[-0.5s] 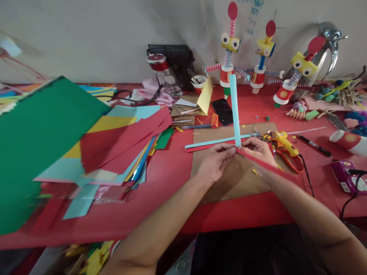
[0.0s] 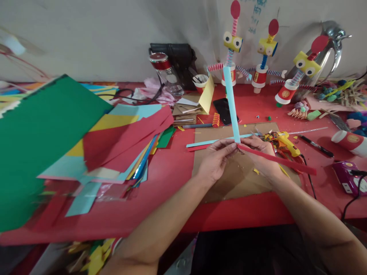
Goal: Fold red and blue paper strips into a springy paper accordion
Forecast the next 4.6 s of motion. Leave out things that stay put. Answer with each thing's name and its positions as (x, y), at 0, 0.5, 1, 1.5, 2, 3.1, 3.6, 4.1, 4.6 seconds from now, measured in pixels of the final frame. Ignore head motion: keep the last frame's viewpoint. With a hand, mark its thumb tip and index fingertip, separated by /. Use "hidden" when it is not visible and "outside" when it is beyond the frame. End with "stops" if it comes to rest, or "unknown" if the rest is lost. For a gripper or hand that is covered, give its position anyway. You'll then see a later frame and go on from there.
right hand: (237, 146)/(234, 143) (239, 144)/(234, 142) (237, 144)/(234, 149) (239, 143)/(240, 153) (236, 143)/(233, 147) (238, 142)/(234, 152) (237, 145)/(233, 144) (236, 146)/(239, 148) (234, 149)/(240, 149)

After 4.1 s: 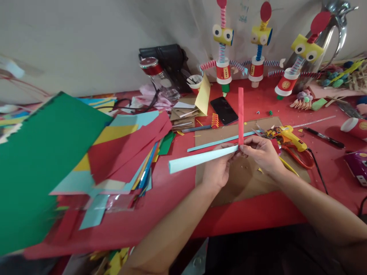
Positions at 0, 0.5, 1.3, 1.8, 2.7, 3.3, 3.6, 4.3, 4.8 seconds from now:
red and blue paper strip accordion: (240, 145) (240, 146) (235, 141) (235, 143) (237, 143) (231, 144) (235, 144) (240, 144) (240, 145)
left hand: (240, 146)/(234, 148) (242, 148)/(234, 148) (236, 143)/(232, 139) (236, 144)/(229, 143) (237, 145)/(231, 144) (235, 145)/(227, 142) (236, 146)/(228, 144) (239, 146)/(232, 139) (240, 146)/(232, 148)
right hand: (237, 147)/(240, 148) (235, 151)/(241, 149) (236, 146)/(233, 146) (237, 145)/(236, 145) (239, 143)/(237, 149) (231, 153)/(232, 146) (234, 148)/(234, 149) (237, 144)/(239, 147) (236, 148)/(240, 148)

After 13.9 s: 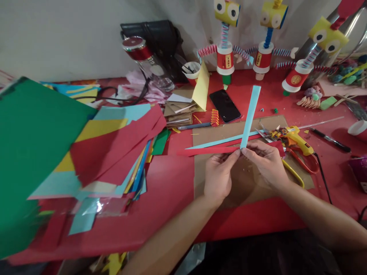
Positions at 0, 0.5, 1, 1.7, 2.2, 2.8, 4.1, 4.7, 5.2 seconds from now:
red and blue paper strip accordion: (242, 149) (244, 150) (241, 152) (237, 149) (239, 147) (238, 150) (238, 156) stops
left hand: (243, 150)/(239, 147) (243, 151)/(237, 153) (243, 150)/(236, 155) (238, 148)/(234, 147) (242, 149)/(237, 146) (244, 153)/(238, 145) (246, 158)/(237, 160) (245, 158)/(244, 160) (245, 157)/(242, 161)
right hand: (242, 149)/(241, 149) (239, 152)/(243, 151) (236, 155)/(241, 154) (236, 154)/(233, 148) (240, 151)/(240, 152) (241, 150)/(241, 151) (238, 160)/(236, 159) (239, 160)/(241, 159) (237, 160)/(236, 161)

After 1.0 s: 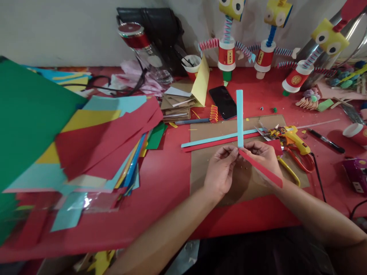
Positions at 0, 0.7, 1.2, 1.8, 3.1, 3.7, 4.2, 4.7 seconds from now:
left hand: (242, 147)/(235, 151) (238, 144)/(233, 143) (242, 146)/(236, 143) (244, 149)/(238, 141) (245, 154)/(236, 156) (245, 153)/(243, 156) (245, 153)/(241, 157) (243, 151)/(235, 154)
right hand: (235, 151)/(240, 151) (235, 151)/(232, 145) (239, 148)/(239, 149) (241, 147)/(240, 148) (238, 156)/(235, 155) (238, 156)/(240, 155) (237, 156)/(235, 158) (236, 152)/(234, 149)

